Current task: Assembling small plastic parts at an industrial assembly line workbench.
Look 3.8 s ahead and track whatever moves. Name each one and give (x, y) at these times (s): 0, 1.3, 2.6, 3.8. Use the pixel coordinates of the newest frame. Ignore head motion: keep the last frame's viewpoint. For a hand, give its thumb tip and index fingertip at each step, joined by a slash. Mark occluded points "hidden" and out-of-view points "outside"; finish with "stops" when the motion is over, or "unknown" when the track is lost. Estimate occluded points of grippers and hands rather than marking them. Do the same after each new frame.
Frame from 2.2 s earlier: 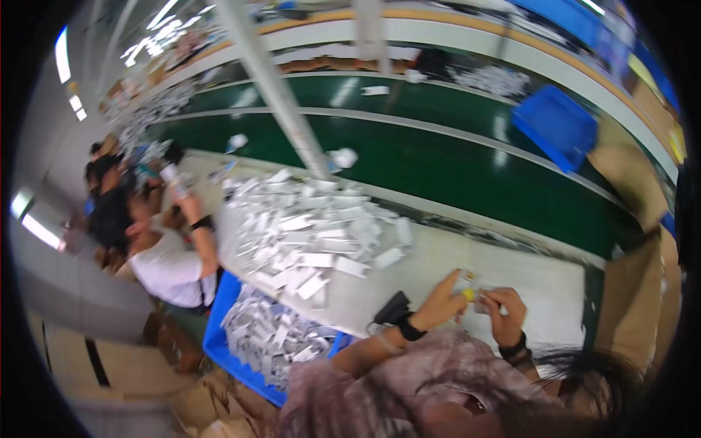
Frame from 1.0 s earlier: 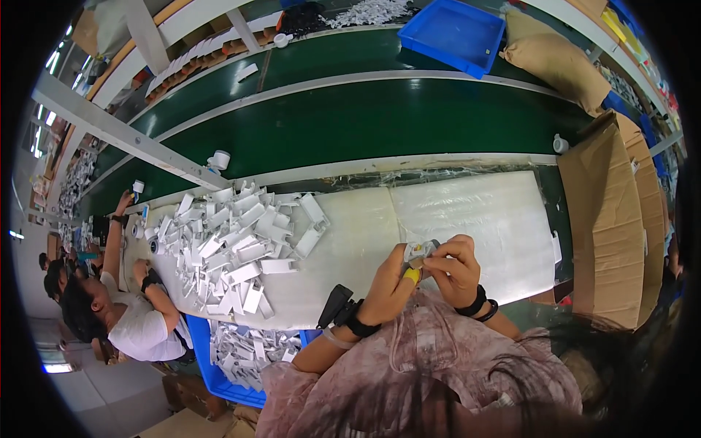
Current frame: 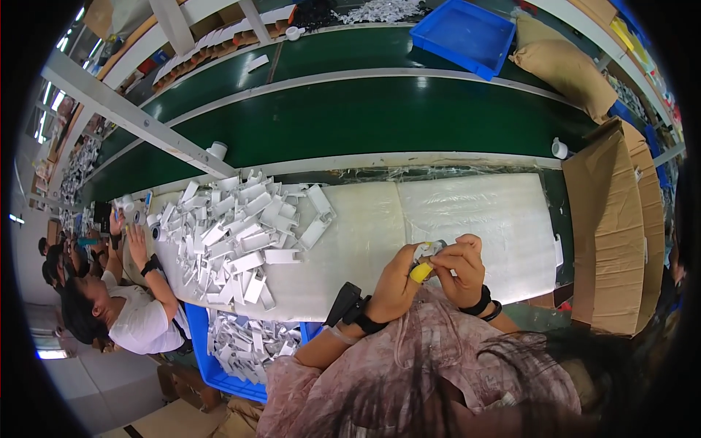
white mini fan assembly with blue battery: (428, 254) (458, 232) (458, 222) (346, 141)
white mini fan assembly with blue battery: (560, 148) (560, 148) (560, 148) (532, 148)
left hand: (421, 270)/(425, 249) (402, 261)/(402, 255) (405, 259)/(406, 256) (326, 148)/(326, 148)
right hand: (435, 264)/(435, 260) (433, 250)/(446, 218) (434, 248)/(446, 216) (524, 153)/(537, 145)

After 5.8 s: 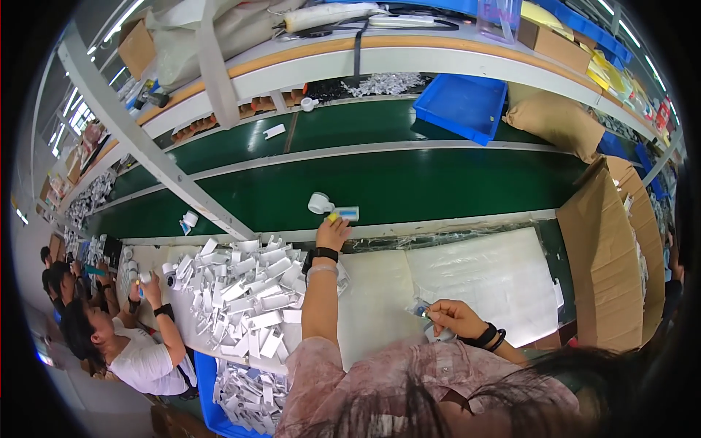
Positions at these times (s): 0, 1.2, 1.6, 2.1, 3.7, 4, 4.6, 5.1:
white mini fan assembly with blue battery: (331, 208) (251, 201) stops
white mini fan assembly with blue battery: (430, 320) (455, 321) (471, 325) (474, 322) (460, 322) (458, 319) (472, 309) (476, 318)
left hand: (331, 216)/(335, 213) (423, 309)/(432, 299) (427, 322)/(439, 303) (429, 327)/(440, 308) (432, 327)/(438, 308) (428, 321)/(434, 309) (427, 324)/(428, 314) (421, 324)/(420, 320)
right hand: (433, 315)/(427, 317) (452, 312)/(455, 306) (451, 320)/(453, 314) (447, 323)/(451, 320) (448, 321)/(448, 319) (443, 319)/(444, 313) (445, 314)/(456, 286) (441, 326)/(455, 295)

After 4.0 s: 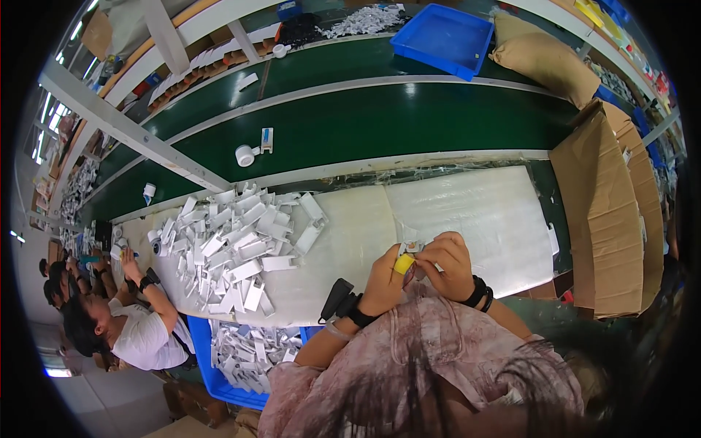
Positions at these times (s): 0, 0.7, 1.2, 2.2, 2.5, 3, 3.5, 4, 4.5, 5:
white mini fan assembly with blue battery: (412, 254) (426, 249) (423, 259) (423, 260) (422, 260) (418, 259) (404, 253) (375, 168) (303, 153) (300, 144)
left hand: (407, 262)/(413, 249) (407, 266)/(407, 255) (400, 266)/(399, 262) (403, 272)/(401, 261) (401, 273)/(399, 264) (401, 268)/(401, 257) (390, 252)/(392, 244) (365, 156)/(369, 155) (292, 154)/(283, 151) (305, 157)/(298, 149)
right hand: (423, 261)/(423, 254) (426, 255)/(436, 223) (422, 268)/(434, 233) (422, 268)/(435, 235) (421, 269)/(434, 235) (419, 266)/(432, 232) (413, 247)/(416, 233) (423, 161)/(424, 154) (461, 173)/(459, 168) (472, 103)/(468, 105)

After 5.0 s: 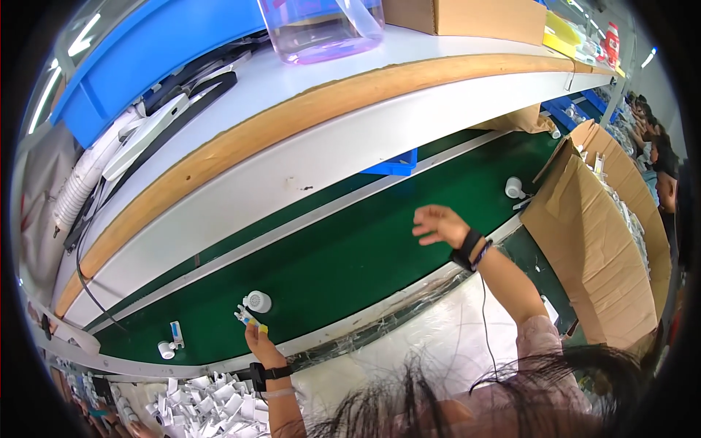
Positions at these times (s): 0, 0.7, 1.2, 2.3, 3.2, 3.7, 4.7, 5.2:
white mini fan assembly with blue battery: (253, 308) (227, 315) stops
blue plastic tray of fan parts: (394, 165) (408, 169) (414, 171) (412, 383) (398, 389) stops
white mini fan assembly with blue battery: hidden hidden hidden hidden (340, 383) (369, 416) (394, 430) (387, 429)
left hand: (261, 330)/(252, 321) (277, 355)/(272, 346) (288, 359)/(285, 351) (315, 393)/(317, 389) (347, 391)/(338, 377) (370, 422)/(364, 408) (380, 432)/(367, 417) (374, 428)/(375, 414)
right hand: (420, 217)/(416, 216) (398, 126)/(391, 135) (405, 155)/(406, 141) (499, 358)/(487, 349) (423, 391)/(419, 383) (382, 414)/(370, 406) (406, 429)/(402, 429) (411, 423)/(411, 422)

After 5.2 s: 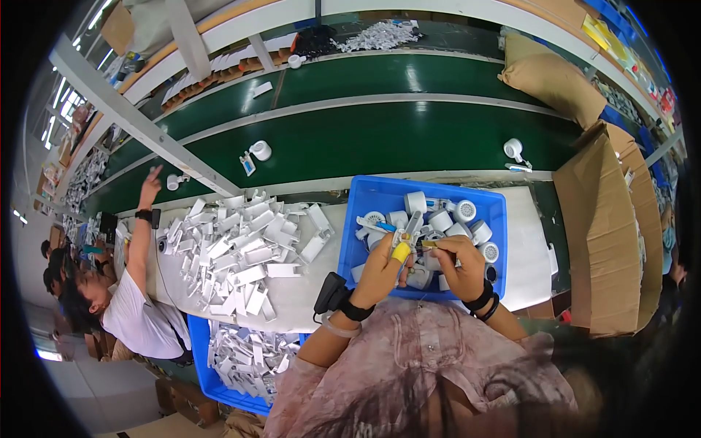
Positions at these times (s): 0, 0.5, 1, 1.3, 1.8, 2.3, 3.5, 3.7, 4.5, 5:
white mini fan assembly with blue battery: (414, 254) (424, 257) (425, 258) (426, 258) (426, 258) (425, 261) (431, 256) (426, 257) (435, 258) (430, 261)
left hand: (403, 250)/(409, 236) (417, 270)/(421, 247) (415, 282)/(422, 254) (416, 282)/(425, 259) (423, 278)/(424, 255) (421, 276)/(423, 255) (416, 265)/(424, 254) (421, 266)/(426, 253) (405, 277)/(409, 267) (407, 282)/(411, 271)
right hand: (437, 254)/(440, 248) (435, 267)/(438, 263) stops

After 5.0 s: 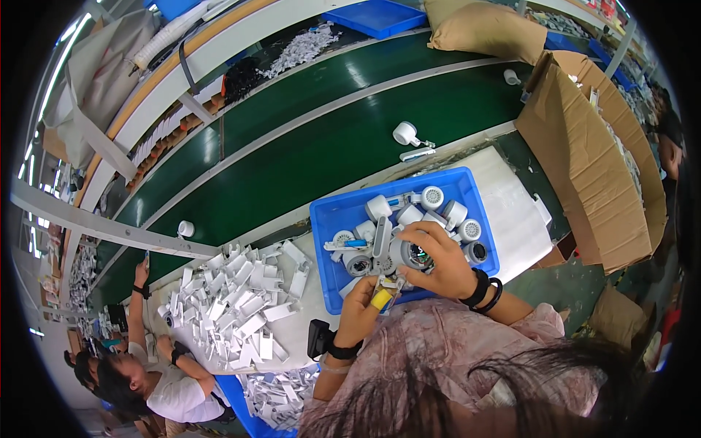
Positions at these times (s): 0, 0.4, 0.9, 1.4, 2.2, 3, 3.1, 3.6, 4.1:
white mini fan assembly with blue battery: (401, 268) (398, 262) (371, 254) (292, 180) (259, 171) stops
white mini fan assembly with blue battery: (411, 142) (411, 142) (411, 142) (390, 145) (372, 155) (383, 265) (383, 272) (388, 266) (387, 265)
left hand: (387, 294)/(388, 281) (384, 285)/(387, 278) (357, 251)/(367, 247) (283, 181)/(287, 182) (354, 186)/(340, 157) (378, 247)/(375, 229) (376, 252)/(376, 235) (397, 270)/(390, 242) (403, 280)/(397, 253)

